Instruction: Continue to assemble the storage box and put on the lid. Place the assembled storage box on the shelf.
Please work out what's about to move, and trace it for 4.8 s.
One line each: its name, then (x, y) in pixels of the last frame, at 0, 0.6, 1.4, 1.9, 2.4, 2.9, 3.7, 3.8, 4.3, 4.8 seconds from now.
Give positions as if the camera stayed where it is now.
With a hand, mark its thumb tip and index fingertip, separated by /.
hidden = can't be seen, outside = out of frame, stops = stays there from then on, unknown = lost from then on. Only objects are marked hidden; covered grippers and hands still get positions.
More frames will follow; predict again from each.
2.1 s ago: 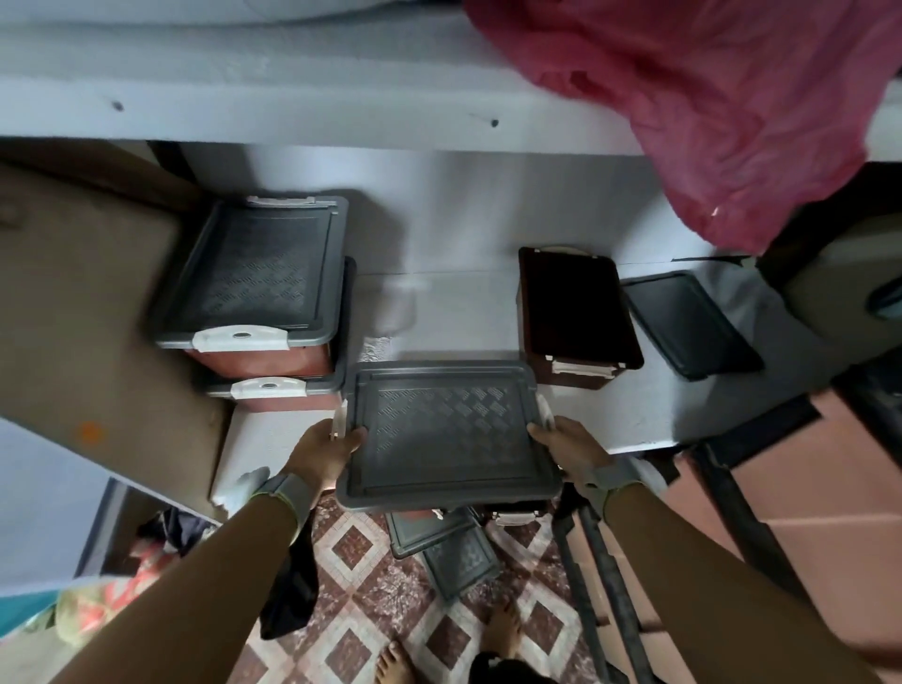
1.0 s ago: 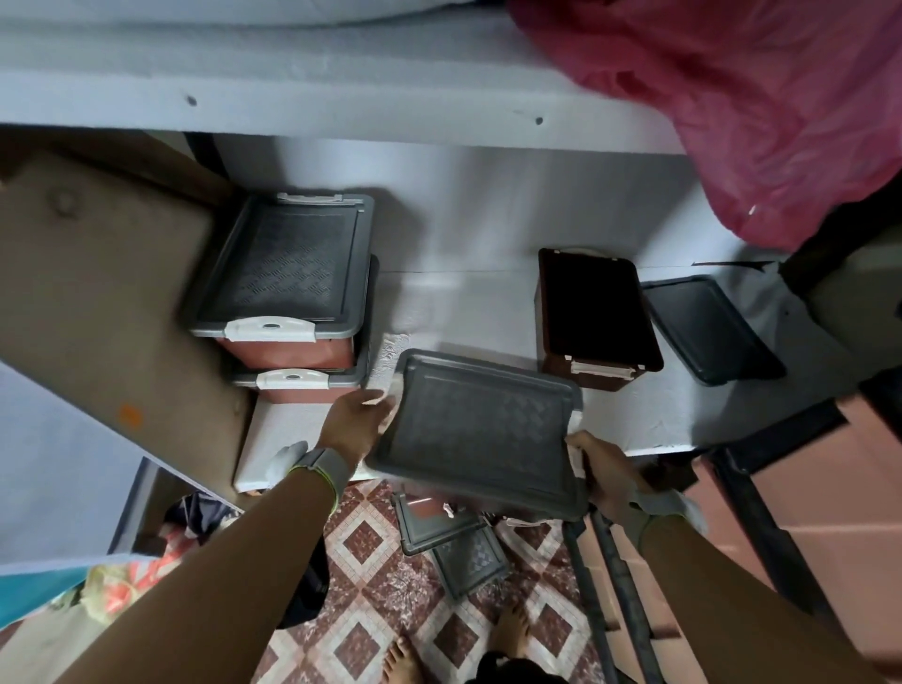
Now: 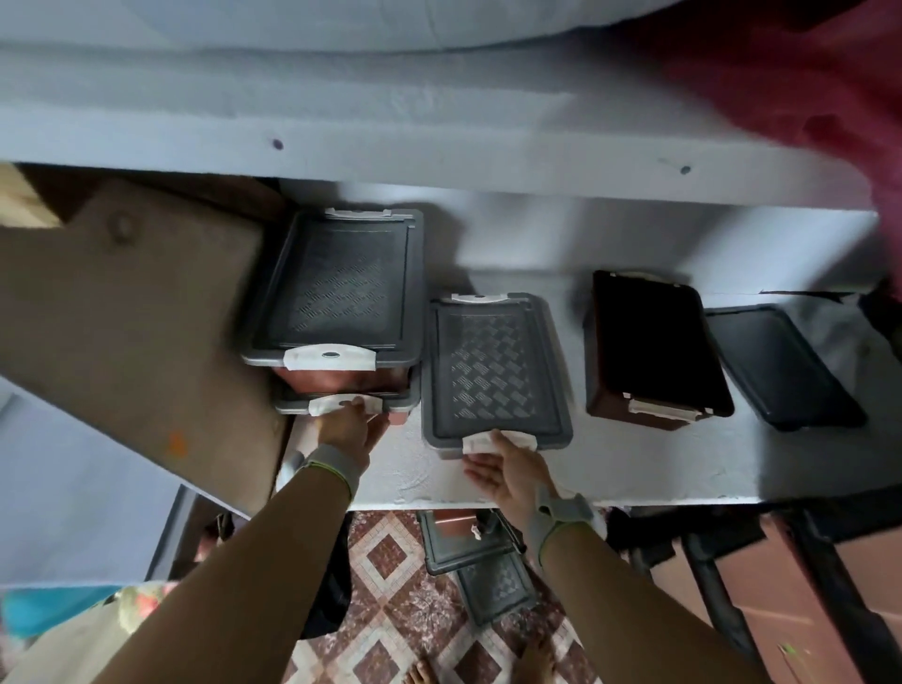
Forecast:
brown storage box with grey lid: (493, 372) (496, 339) (488, 340) stops
brown storage box: (654, 348) (654, 348) (654, 348) (654, 348) (660, 353) (647, 415) (615, 467) (614, 481) (624, 491) (604, 486)
grey box lid: (782, 367) (782, 367) (782, 367) (782, 367) (786, 391) (785, 395) (716, 331) (706, 352) (624, 471) (606, 469)
left hand: (363, 402)/(370, 399) (369, 394)/(382, 396) (611, 421)/(598, 431) (638, 396)/(641, 409) (616, 393)/(616, 385) (578, 418)/(582, 400) (535, 455)/(516, 458) (544, 473)/(531, 471) (514, 456)/(521, 455) (531, 460)/(525, 457)
right hand: (490, 434)/(476, 450) (492, 388)/(470, 411) (702, 446)/(703, 454) (746, 410)/(749, 413) (727, 432)/(740, 427) (784, 436)/(791, 438) (860, 315)/(886, 291) (840, 302)/(857, 285) (687, 399)/(687, 380) (663, 402)/(669, 414)

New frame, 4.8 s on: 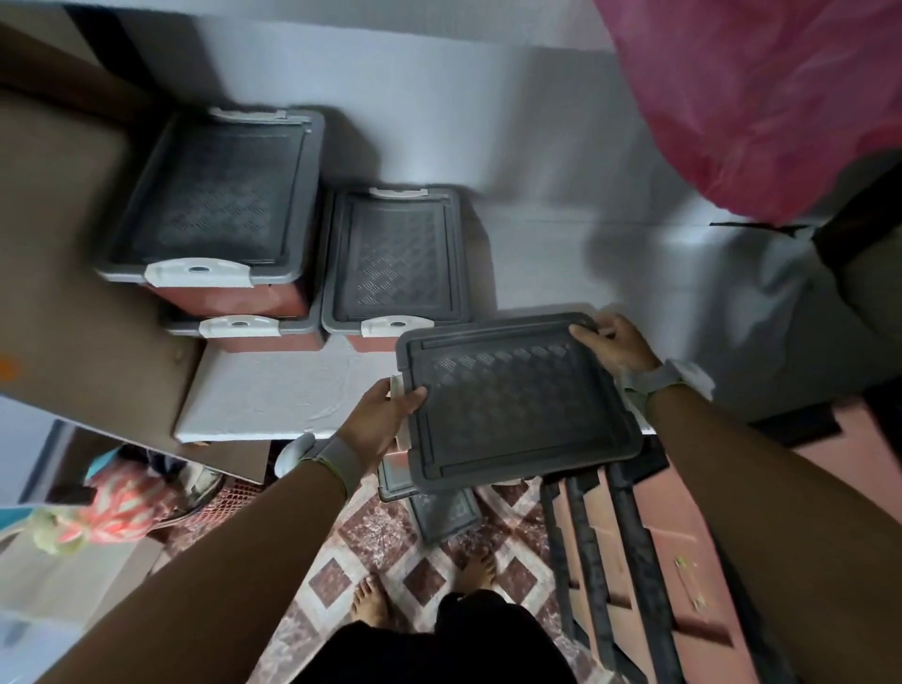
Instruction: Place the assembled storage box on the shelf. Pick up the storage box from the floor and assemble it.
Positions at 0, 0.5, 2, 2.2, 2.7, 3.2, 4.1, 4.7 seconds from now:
brown storage box: (510, 415) (505, 433) (518, 424) (539, 435) (564, 346) (533, 294) stops
grey box lid: (514, 399) (503, 425) (514, 417) (559, 398) (584, 313) (535, 265) (537, 258) (537, 258)
left hand: (424, 387)/(423, 386) (413, 405)/(415, 398) (422, 373)/(405, 388) (434, 320)/(448, 342) (397, 354)/(410, 311) (388, 350)/(409, 306) (392, 418)/(410, 408) (407, 497)/(414, 495)
right hand: (570, 332)/(580, 345) (581, 398)/(579, 416) (584, 423)/(592, 431) (637, 429)/(627, 429) (611, 354)/(614, 358) (542, 305)/(530, 332) (474, 404)/(474, 416) (472, 496)/(468, 504)

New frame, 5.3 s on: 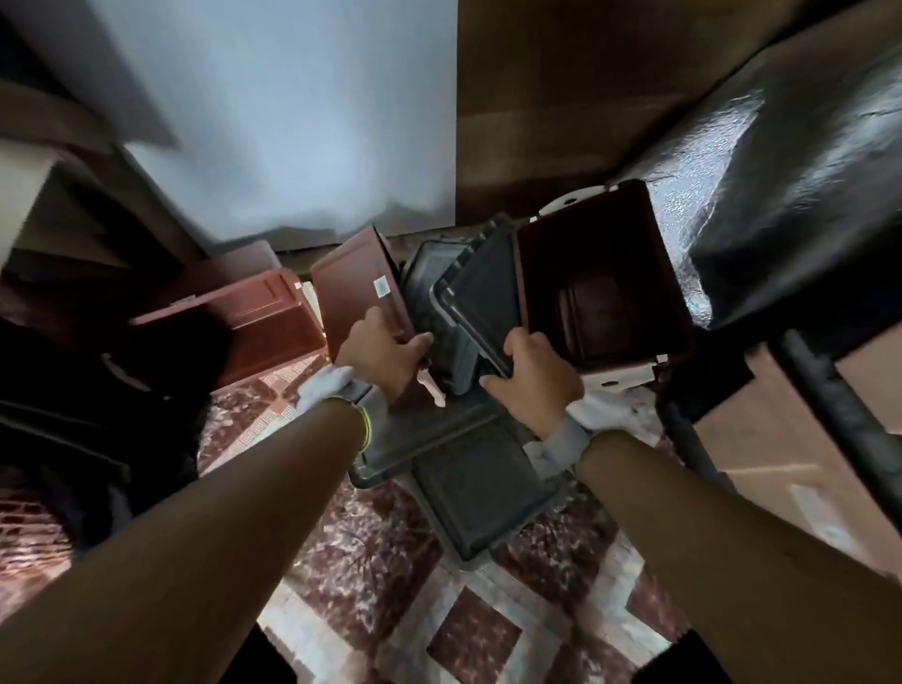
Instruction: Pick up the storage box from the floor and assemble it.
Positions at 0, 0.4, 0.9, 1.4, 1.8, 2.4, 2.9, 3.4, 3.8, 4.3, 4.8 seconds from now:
brown storage box: (362, 293) (358, 295) (338, 305) (183, 81) hidden hidden hidden hidden hidden hidden hidden
grey box lid: (482, 293) (489, 297) (555, 194) hidden hidden hidden hidden hidden hidden hidden hidden
left hand: (430, 333)/(392, 336) (412, 338)/(401, 356) (313, 300)/(302, 307) outside unknown
right hand: (481, 375)/(509, 353) (507, 377)/(512, 378) (547, 325)/(566, 342) outside unknown

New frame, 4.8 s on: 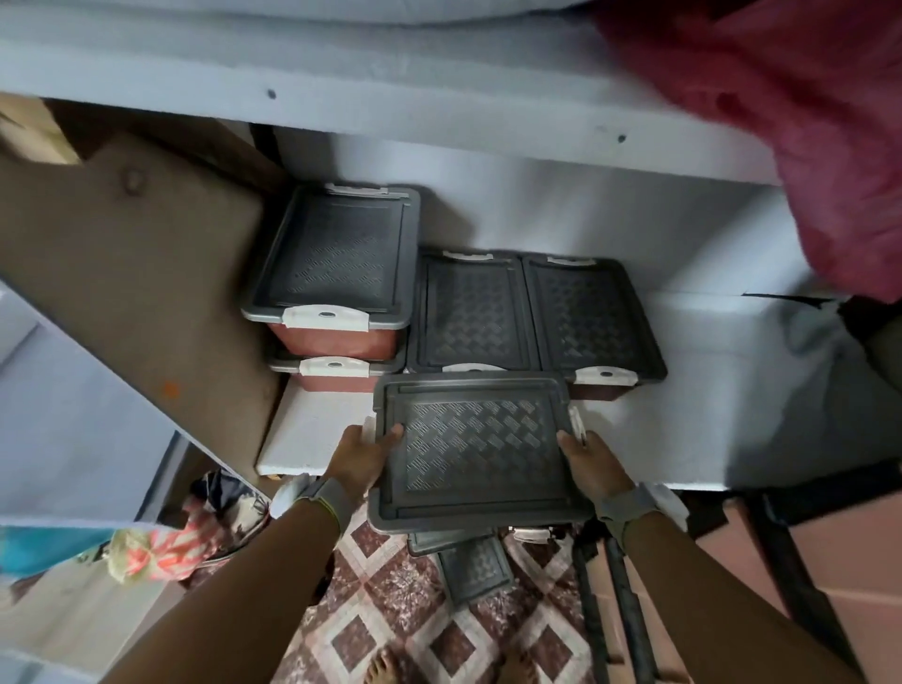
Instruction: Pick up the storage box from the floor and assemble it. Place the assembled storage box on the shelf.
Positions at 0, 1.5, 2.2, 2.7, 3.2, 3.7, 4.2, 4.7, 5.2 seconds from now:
brown storage box: (476, 460) (472, 459) (611, 425) (736, 352) (710, 358) (703, 351) (696, 348) stops
grey box lid: (476, 448) (473, 449) (633, 393) (768, 328) (723, 338) (716, 334) (708, 326) (700, 325) (700, 325)
left hand: (404, 426)/(385, 442) (393, 424)/(387, 439) (515, 307)/(545, 345) (556, 408)/(557, 363) (551, 399)/(560, 362) (555, 396)/(546, 374) (557, 401)/(568, 355) (555, 412)/(563, 360) (496, 545)/(509, 549)
right hand: (557, 431)/(563, 455) (562, 435)/(570, 462) (729, 434)/(705, 439) (798, 349)/(780, 359) (745, 365)/(732, 381) (743, 361)/(723, 378) (728, 362)/(718, 369) (670, 387)/(655, 405) (574, 545)/(578, 555)

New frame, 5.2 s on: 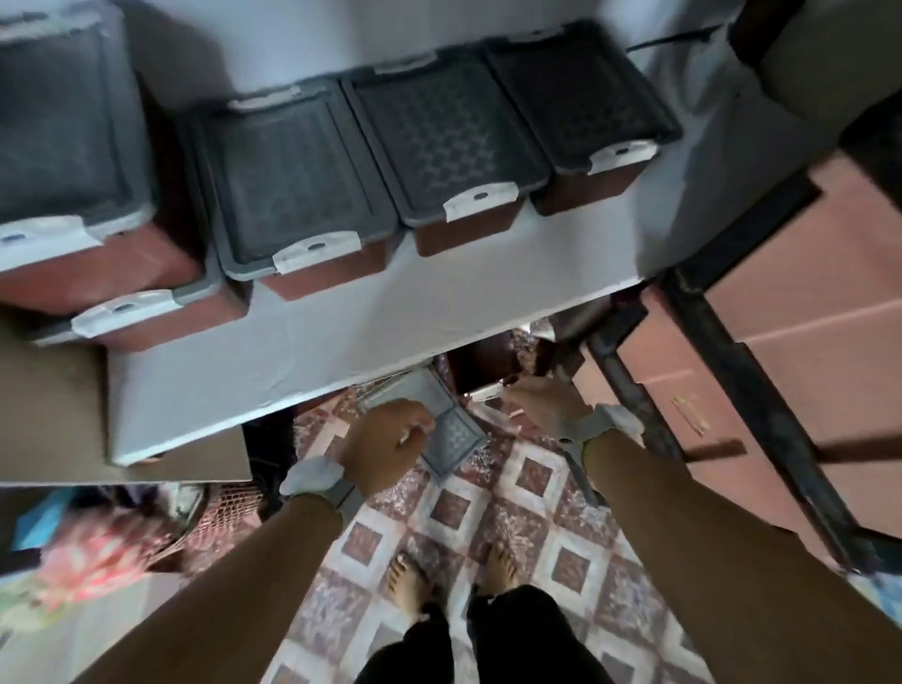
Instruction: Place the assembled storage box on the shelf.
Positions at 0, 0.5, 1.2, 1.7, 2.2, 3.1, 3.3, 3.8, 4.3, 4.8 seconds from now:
brown storage box: (483, 367) (483, 367) (478, 353) (484, 348) (471, 334) (402, 409) (412, 416) (419, 429) stops
grey box lid: (409, 392) (409, 392) (409, 407) (418, 394) (401, 361) (348, 358) (343, 355) (403, 402) (423, 399) (416, 406)
left hand: (415, 429)/(430, 427) (412, 443)/(414, 436) (425, 428)/(427, 418) (430, 401)/(427, 391) (382, 371)/(379, 361) (339, 368)/(338, 355) (337, 369)/(333, 356) (388, 380)/(397, 370) (385, 388)/(370, 367) (370, 419)/(361, 400)
right hand: (502, 394)/(508, 402) (479, 416)/(480, 418) (478, 382)/(485, 384) (498, 370)/(517, 369) (501, 347)/(501, 345) (444, 390)/(441, 386) (449, 395)/(449, 393) (452, 365)/(454, 377) (457, 384)/(452, 382) (451, 391)/(459, 379)

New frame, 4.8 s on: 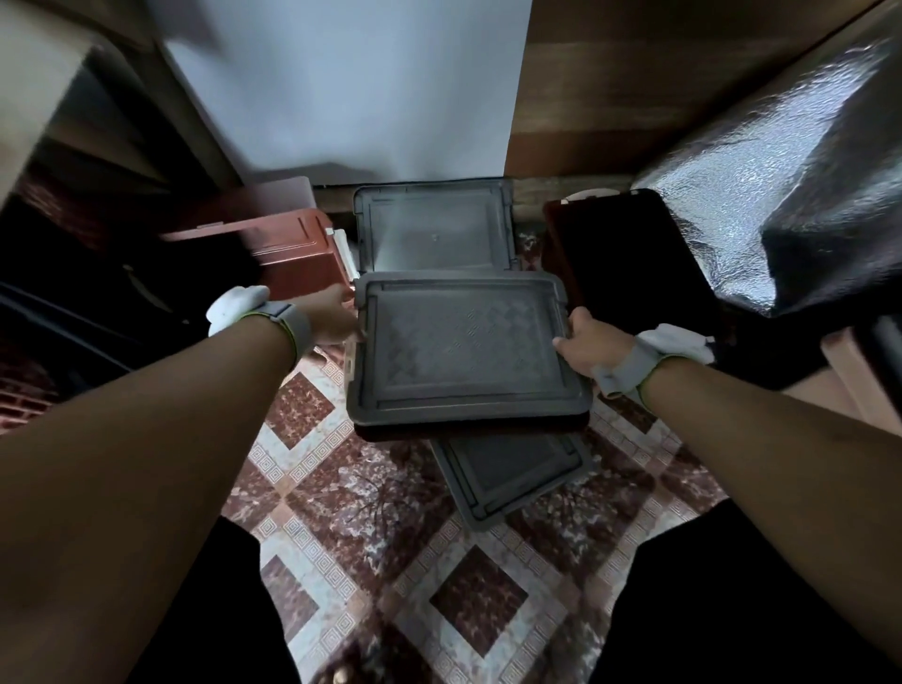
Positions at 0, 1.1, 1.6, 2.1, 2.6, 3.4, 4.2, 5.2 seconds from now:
brown storage box: (469, 374) (480, 357) (488, 363) (530, 440) hidden hidden hidden hidden
grey box lid: (468, 348) (479, 348) (484, 353) (510, 421) hidden hidden hidden hidden
left hand: (364, 340)/(358, 302) (375, 354)/(369, 362) (391, 343)/(395, 337) (349, 423)/(358, 412) unknown
right hand: (555, 333)/(574, 317) (567, 356)/(592, 352) (582, 381)/(595, 372) (645, 454)/(644, 458) unknown

